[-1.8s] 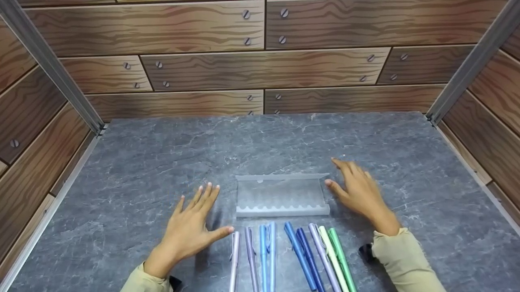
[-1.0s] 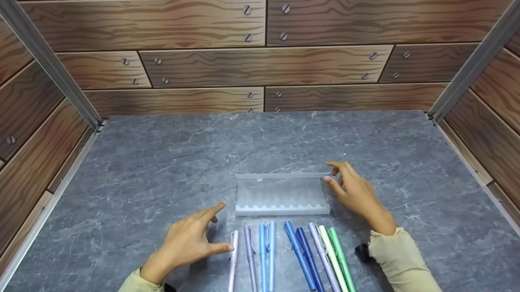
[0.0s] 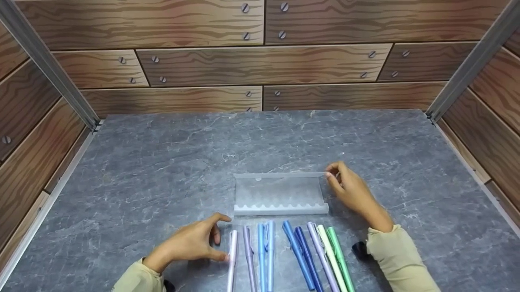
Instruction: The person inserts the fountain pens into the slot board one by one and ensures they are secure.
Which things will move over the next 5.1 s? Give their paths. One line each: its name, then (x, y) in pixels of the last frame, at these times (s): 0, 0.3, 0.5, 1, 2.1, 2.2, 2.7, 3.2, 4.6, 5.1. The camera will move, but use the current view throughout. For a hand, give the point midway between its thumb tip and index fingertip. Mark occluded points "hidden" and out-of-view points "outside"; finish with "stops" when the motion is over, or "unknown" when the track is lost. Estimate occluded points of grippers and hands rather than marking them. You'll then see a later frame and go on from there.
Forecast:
pale lilac fountain pen: (232, 262) (232, 262) (232, 262) (232, 262) (232, 260) (232, 260) (229, 254) (230, 251) (239, 224) (242, 209)
left hand: (239, 240) (239, 243) (239, 245) (239, 245) (238, 245) (238, 245) (239, 238) (241, 237) (246, 207) (247, 195)

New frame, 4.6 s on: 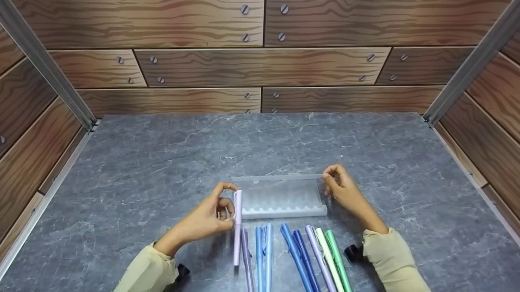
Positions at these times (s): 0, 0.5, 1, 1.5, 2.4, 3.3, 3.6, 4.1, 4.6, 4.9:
pale lilac fountain pen: (237, 227) (240, 212) (239, 199) (238, 189) stops
left hand: (244, 210) (245, 197) (246, 185) (245, 177) (245, 175) (246, 177) (246, 177) (249, 177) (257, 189) (258, 203)

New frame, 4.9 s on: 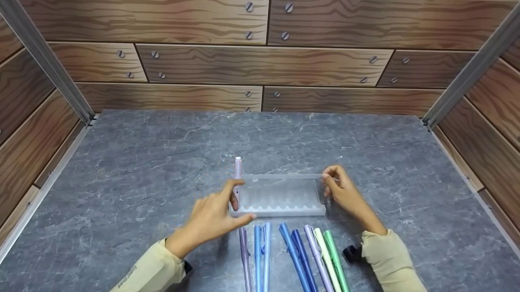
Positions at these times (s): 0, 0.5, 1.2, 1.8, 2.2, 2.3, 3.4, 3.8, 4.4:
dark purple fountain pen: (245, 260) (245, 260) (245, 260) (244, 259) (245, 259) (245, 259) (243, 251) (247, 238) (244, 222)
left hand: (258, 202) (259, 227) (258, 242) (258, 244) (257, 245) (257, 245) (255, 230) (259, 220) (255, 209)

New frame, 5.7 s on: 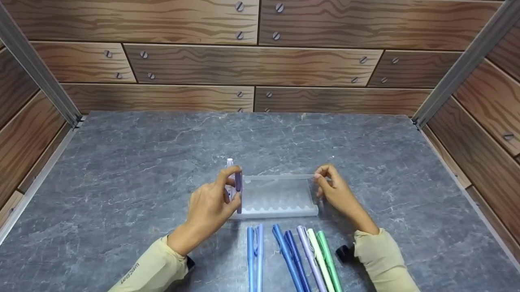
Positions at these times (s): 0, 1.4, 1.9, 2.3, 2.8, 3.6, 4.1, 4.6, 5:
left hand: (247, 185) (248, 184) (251, 181) (248, 178) (249, 176) (259, 201) (265, 217) (268, 233) (266, 239)

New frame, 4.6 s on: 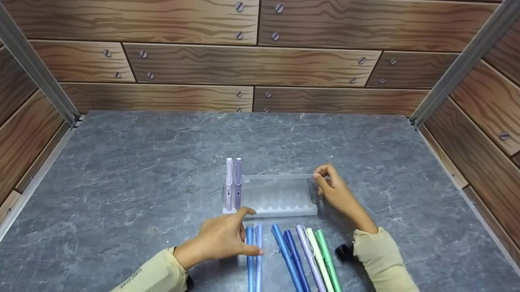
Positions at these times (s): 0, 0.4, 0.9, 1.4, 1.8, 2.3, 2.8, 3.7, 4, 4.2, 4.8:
sky blue fountain pen: (250, 260) (250, 260) (250, 260) (251, 261) (249, 261) (245, 260) (246, 255) (250, 230) (251, 217) (251, 209) (249, 193)
left hand: (267, 232) (266, 238) (264, 243) (263, 244) (262, 244) (259, 243) (260, 237) (264, 213) (263, 202) (263, 196) (260, 181)

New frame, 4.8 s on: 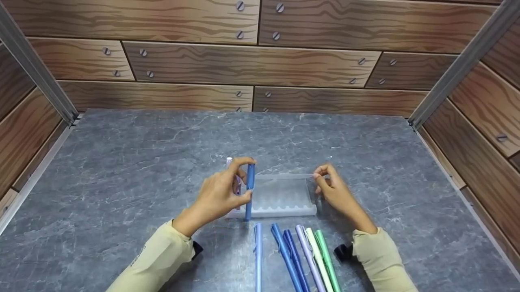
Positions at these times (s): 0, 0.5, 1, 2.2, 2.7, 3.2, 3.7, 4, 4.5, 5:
left hand: (260, 181) (259, 175) (260, 175) (260, 181) (260, 182) (261, 183) (260, 180) (259, 179) (263, 189) (264, 203)

